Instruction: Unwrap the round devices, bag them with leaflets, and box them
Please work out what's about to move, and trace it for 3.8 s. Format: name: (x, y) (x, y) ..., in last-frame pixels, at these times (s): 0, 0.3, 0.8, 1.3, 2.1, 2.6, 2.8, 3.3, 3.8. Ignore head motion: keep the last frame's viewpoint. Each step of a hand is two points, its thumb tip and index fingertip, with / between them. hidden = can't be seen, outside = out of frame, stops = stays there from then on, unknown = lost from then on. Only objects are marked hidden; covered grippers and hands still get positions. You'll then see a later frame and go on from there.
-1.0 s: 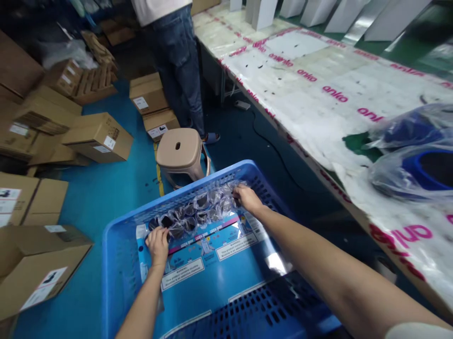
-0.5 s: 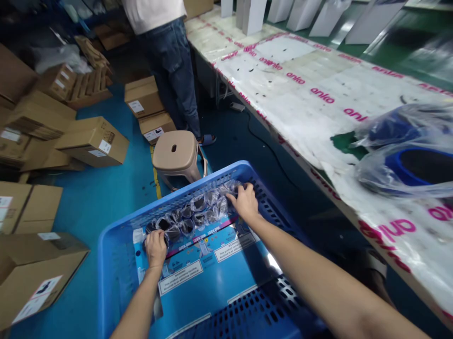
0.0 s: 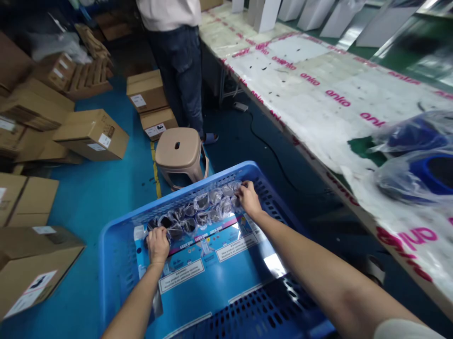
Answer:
bunch of bagged blue round devices: (162, 225) (161, 228) (161, 226) (161, 227) (159, 228) (163, 234) (166, 236) (160, 298) hidden
bunch of bagged blue round devices: (237, 196) (236, 196) (239, 201) (238, 198) (238, 205) (252, 250) (261, 275) outside hidden
left hand: (163, 230)/(165, 231) (164, 230)/(165, 232) (166, 230)/(165, 232) (166, 230)/(165, 231) (169, 229)/(165, 230) (166, 227)/(163, 225) (166, 228)/(163, 227) (163, 269)/(155, 273) unknown
right hand: (234, 191)/(235, 191) (233, 193)/(232, 190) (234, 195)/(236, 195) (234, 195)/(232, 186) (237, 203)/(239, 204) (257, 252)/(255, 256) (263, 273)/(263, 280) (297, 330)/(282, 337) unknown

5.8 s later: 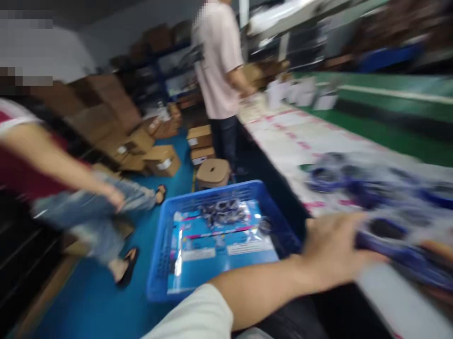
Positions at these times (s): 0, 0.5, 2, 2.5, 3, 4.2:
bunch of bagged blue round devices: (216, 214) (216, 214) (211, 211) (212, 214) (212, 214) (327, 159)
bunch of bagged blue round devices: (236, 211) (236, 211) (229, 210) (234, 212) (239, 226) hidden
left hand: (381, 260)/(368, 218) (227, 216)/(224, 209) (218, 215)/(215, 207) (214, 211)/(213, 215) (210, 213)/(208, 217) (369, 128)/(354, 132)

